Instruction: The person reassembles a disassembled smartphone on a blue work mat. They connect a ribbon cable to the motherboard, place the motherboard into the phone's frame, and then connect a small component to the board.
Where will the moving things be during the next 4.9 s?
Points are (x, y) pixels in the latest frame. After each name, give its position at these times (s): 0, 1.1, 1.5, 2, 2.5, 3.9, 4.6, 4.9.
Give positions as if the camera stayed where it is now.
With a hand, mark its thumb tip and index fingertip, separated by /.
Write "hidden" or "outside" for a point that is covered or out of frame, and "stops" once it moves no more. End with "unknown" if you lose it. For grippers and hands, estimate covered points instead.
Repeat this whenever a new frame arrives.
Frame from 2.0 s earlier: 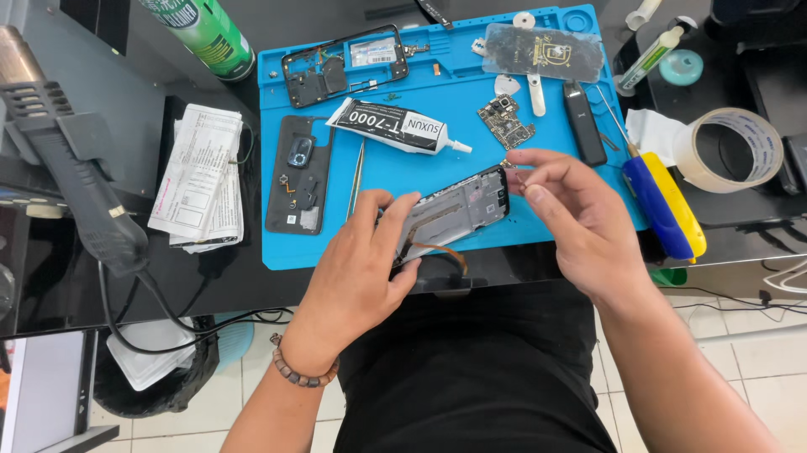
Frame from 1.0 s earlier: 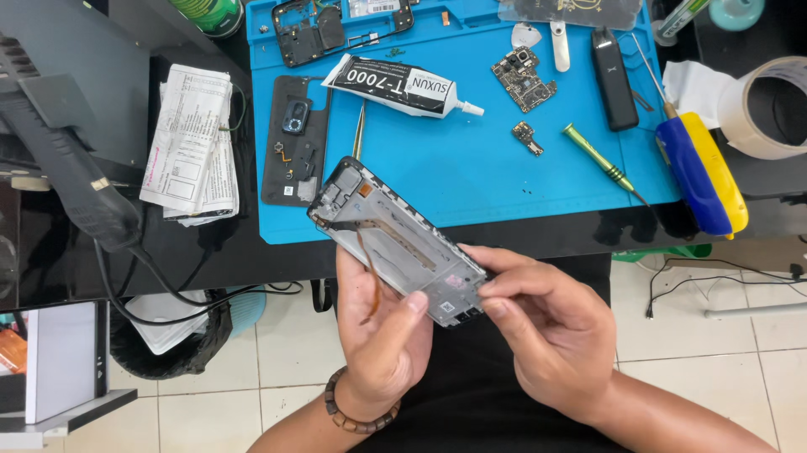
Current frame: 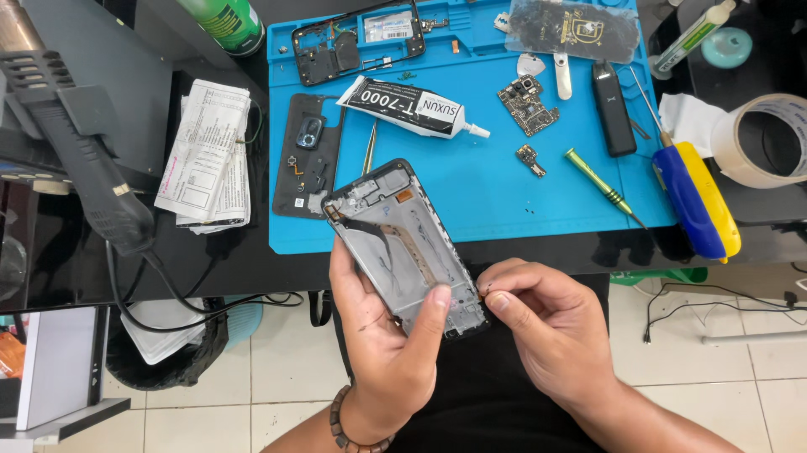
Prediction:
phone display frame with orange ribbon cable: (403, 249) (404, 254) (404, 253) (404, 250) (403, 246) (420, 264) (424, 265) (423, 272)
left hand: (438, 292)/(355, 218) (460, 306)/(370, 237) (463, 305)/(371, 237) (464, 301)/(372, 230) (459, 296)/(370, 223) (472, 326)/(400, 239) (472, 332)/(404, 235) (476, 333)/(408, 238)
right hand: (493, 297)/(487, 297) (485, 299)/(483, 294) (482, 295)/(482, 292) (480, 299)/(481, 296) (488, 307)/(489, 274) (492, 320)/(489, 320) (496, 329)/(490, 327) (489, 333)/(492, 327)

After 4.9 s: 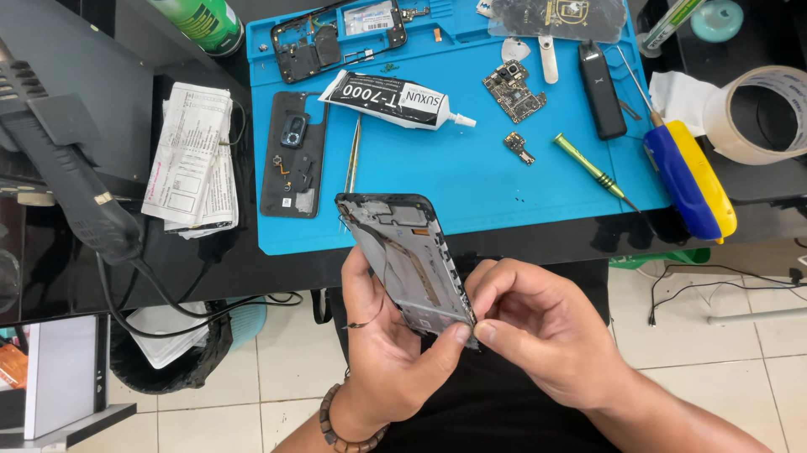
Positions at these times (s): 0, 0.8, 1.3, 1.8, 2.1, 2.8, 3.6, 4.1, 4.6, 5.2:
phone display frame with orange ribbon cable: (407, 267) (410, 268) (413, 266) (431, 262) (432, 260) (435, 265) (447, 259) (451, 272) (453, 276) (462, 279)
left hand: (462, 327)/(391, 233) (465, 329)/(395, 236) (463, 328)/(390, 235) (465, 329)/(405, 229) (469, 326)/(415, 226) (471, 328)/(415, 226) (474, 325)/(418, 224) (479, 336)/(434, 230) (471, 334)/(438, 230) (480, 338)/(444, 233)
right hand: (477, 325)/(479, 320) (478, 322)/(484, 321) (481, 324)/(483, 320) (497, 332)/(494, 315) (491, 328)/(483, 308) (497, 338)/(487, 308) (505, 333)/(503, 302) (510, 315)/(494, 311) (492, 324)/(491, 304) (503, 315)/(505, 317)

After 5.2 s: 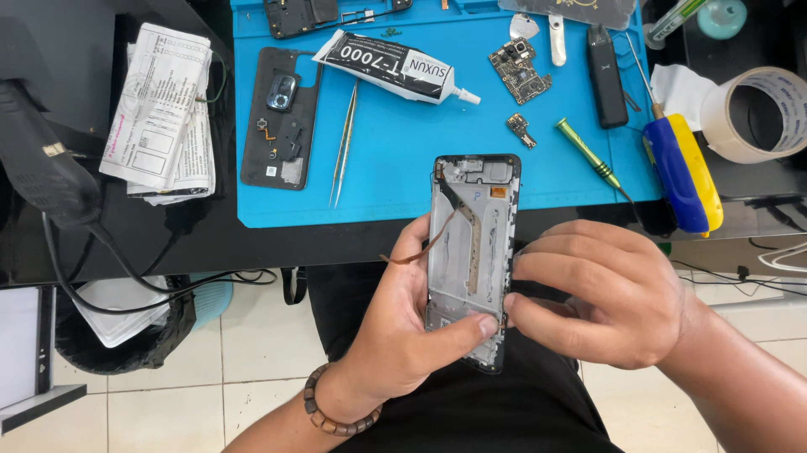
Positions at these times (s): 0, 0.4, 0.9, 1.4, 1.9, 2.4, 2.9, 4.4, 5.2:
right hand: (513, 298)/(517, 299) (509, 299)/(512, 300) (509, 303)/(517, 304) (507, 315)/(528, 317) (506, 320)/(514, 324) (523, 337)/(511, 324) (517, 332)/(517, 330) (517, 330)/(521, 305) (519, 325)/(525, 302)

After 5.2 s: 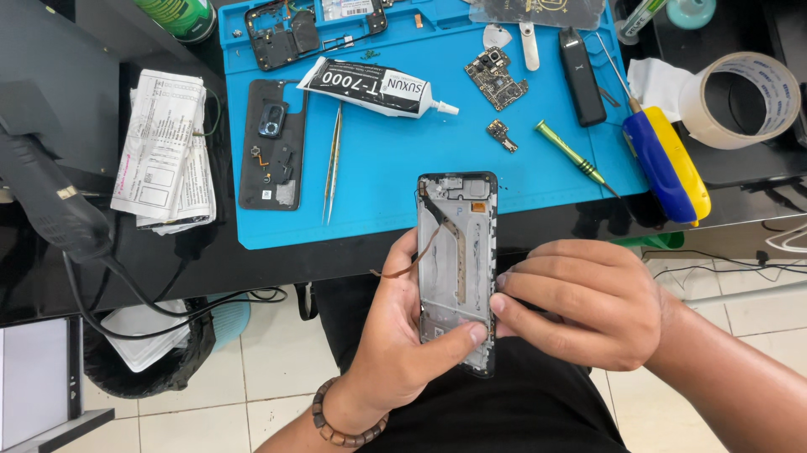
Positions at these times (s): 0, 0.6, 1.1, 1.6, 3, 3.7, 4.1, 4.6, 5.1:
left hand: (477, 326)/(440, 224) (481, 329)/(442, 225) (479, 325)/(438, 220) (473, 328)/(446, 224) (487, 326)/(464, 223) (486, 326)/(462, 225) stops
right hand: (498, 327)/(502, 304) (497, 321)/(506, 308) (498, 320)/(504, 311) (510, 339)/(527, 319) (515, 433)/(532, 375) (509, 429)/(534, 374) (501, 423)/(530, 372) (511, 425)/(530, 364) (511, 415)/(529, 352)

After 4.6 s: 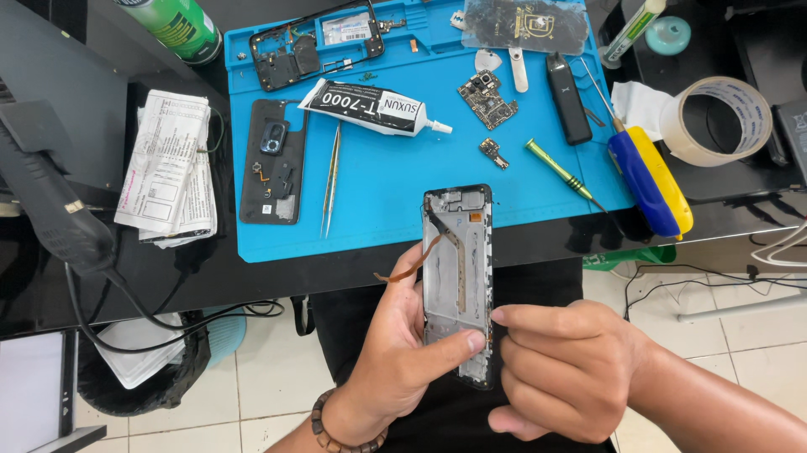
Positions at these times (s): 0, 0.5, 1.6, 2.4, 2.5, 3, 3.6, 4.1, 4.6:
phone display frame with orange ribbon cable: (458, 282) (460, 283) (455, 277) (449, 271) (449, 272) (416, 264) (403, 258) (420, 251) (462, 340)
left hand: (478, 332)/(451, 239) (481, 335)/(451, 239) (475, 328)/(451, 234) (471, 330)/(430, 232) (474, 330)/(432, 232) (461, 327)/(391, 235) (455, 313)/(376, 233) (402, 321)/(376, 261) (428, 345)/(452, 292)
right hand: (502, 430)/(522, 371) (503, 420)/(521, 359) (501, 341)/(491, 301) (499, 357)/(502, 339) (496, 356)/(499, 339) (488, 363)/(488, 333) (476, 345)/(481, 317) (514, 271)/(519, 233) (508, 282)/(500, 256)

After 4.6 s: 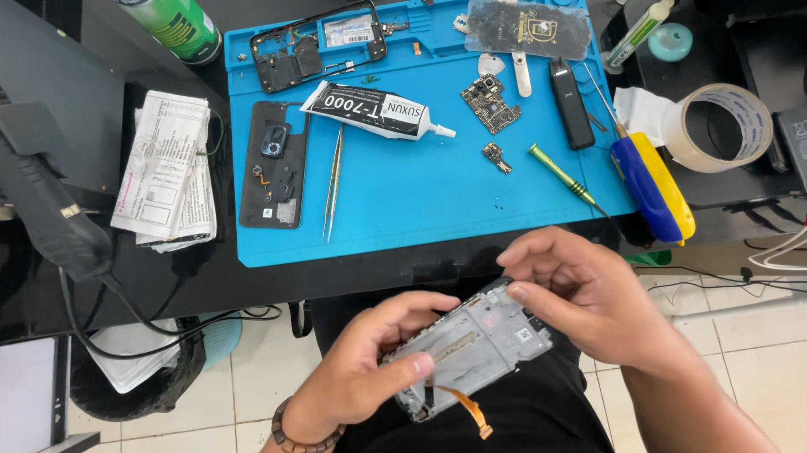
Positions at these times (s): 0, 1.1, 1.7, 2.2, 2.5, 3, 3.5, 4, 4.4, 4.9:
phone display frame with orange ribbon cable: (467, 349) (422, 205) (411, 188) (413, 221) (411, 219) (410, 216) (412, 216) (413, 213) (413, 215) (411, 207)
translucent plastic sheet with gold logo: (528, 29) (528, 29) (528, 29) (528, 29) (519, 31) outside outside outside outside outside
left hand: (433, 354)/(456, 301) (398, 198)/(403, 178) (385, 186)/(400, 163) (400, 217)/(390, 186) (398, 215)/(382, 182) (400, 215)/(380, 178) (400, 213)/(382, 177) (402, 211)/(385, 174) (400, 210)/(385, 173) (400, 203)/(385, 165)
right hand: (511, 290)/(503, 264) (528, 206)/(524, 204) (568, 251)/(565, 235) (584, 57)/(596, 12) (531, 72)/outside outside outside outside outside outside

